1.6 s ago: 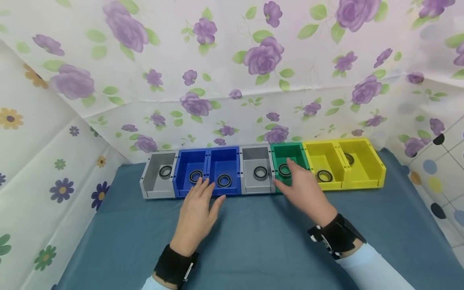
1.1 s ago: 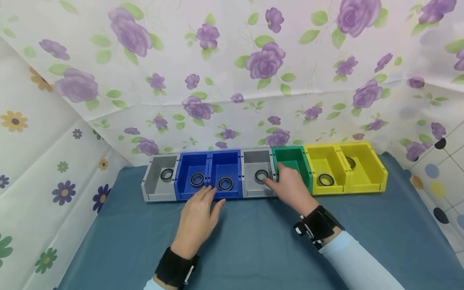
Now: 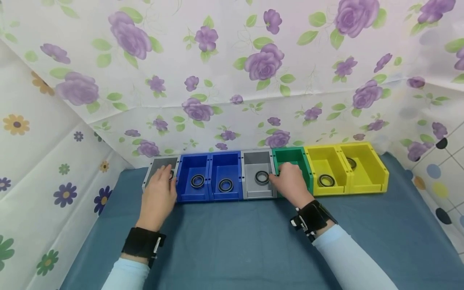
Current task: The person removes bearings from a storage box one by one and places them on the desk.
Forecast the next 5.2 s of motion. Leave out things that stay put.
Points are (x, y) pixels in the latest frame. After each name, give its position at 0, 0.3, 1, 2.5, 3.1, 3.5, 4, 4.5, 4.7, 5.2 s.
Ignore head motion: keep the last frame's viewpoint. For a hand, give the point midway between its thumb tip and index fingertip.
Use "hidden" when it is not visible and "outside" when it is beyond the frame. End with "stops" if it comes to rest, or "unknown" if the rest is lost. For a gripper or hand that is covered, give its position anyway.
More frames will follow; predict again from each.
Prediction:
black ring bearing: (167, 175) (167, 175) (169, 178) (163, 179) (163, 182) (170, 201) (174, 213) stops
left hand: (173, 172) (164, 173) (170, 176) (166, 176) (168, 178) (175, 197) (180, 207) stops

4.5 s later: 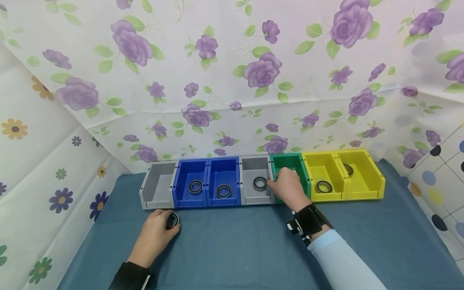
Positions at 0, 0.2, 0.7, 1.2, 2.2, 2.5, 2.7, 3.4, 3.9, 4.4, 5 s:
left hand: (175, 216) (176, 215) (177, 214) (185, 188) (196, 178) (200, 180) (200, 180) (200, 183) (199, 184) (199, 183) (193, 177)

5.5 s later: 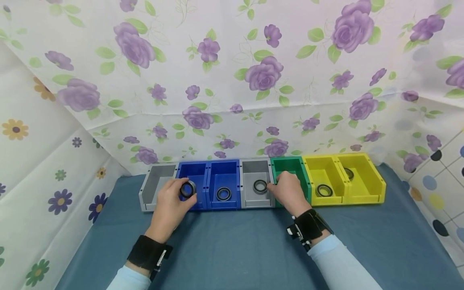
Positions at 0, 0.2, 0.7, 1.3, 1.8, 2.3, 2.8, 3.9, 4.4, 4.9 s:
black ring bearing: (187, 189) (187, 194) (191, 208) (194, 217) (193, 222) (192, 224) (191, 224) hidden (189, 224) (189, 224)
left hand: (191, 186) (191, 189) (196, 203) (198, 213) (195, 220) (194, 222) (194, 222) (217, 179) (225, 180) (229, 183)

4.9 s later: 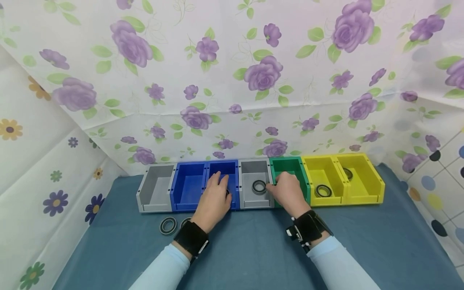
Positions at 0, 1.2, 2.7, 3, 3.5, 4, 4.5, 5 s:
black ring bearing: (227, 193) hidden (216, 186) (211, 188) (208, 196) (212, 214) (217, 223) (217, 224)
left hand: (227, 184) (230, 192) (220, 181) (215, 184) (212, 191) (218, 209) (221, 219) (221, 219)

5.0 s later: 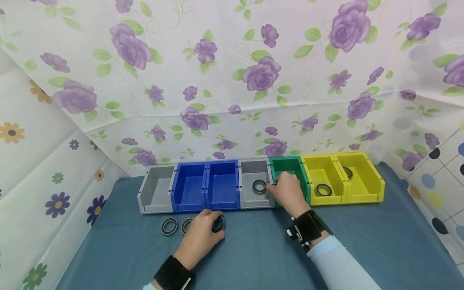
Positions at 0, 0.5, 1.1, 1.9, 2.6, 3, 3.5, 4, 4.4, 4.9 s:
left hand: (221, 219) (220, 219) (220, 221) (232, 186) (259, 176) (263, 181) (263, 181) (262, 184) (262, 188) (260, 189)

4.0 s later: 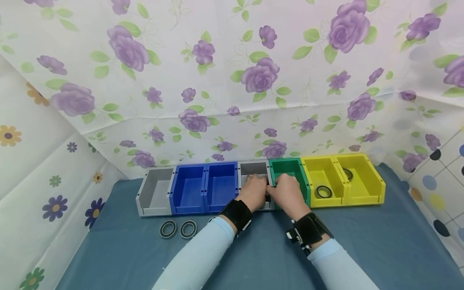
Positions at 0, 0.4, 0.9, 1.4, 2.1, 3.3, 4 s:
black ring bearing: hidden hidden hidden hidden (245, 179) (240, 208) (244, 221)
left hand: (262, 186) (261, 190) (260, 191) (258, 184) (247, 177) (242, 206) (246, 217)

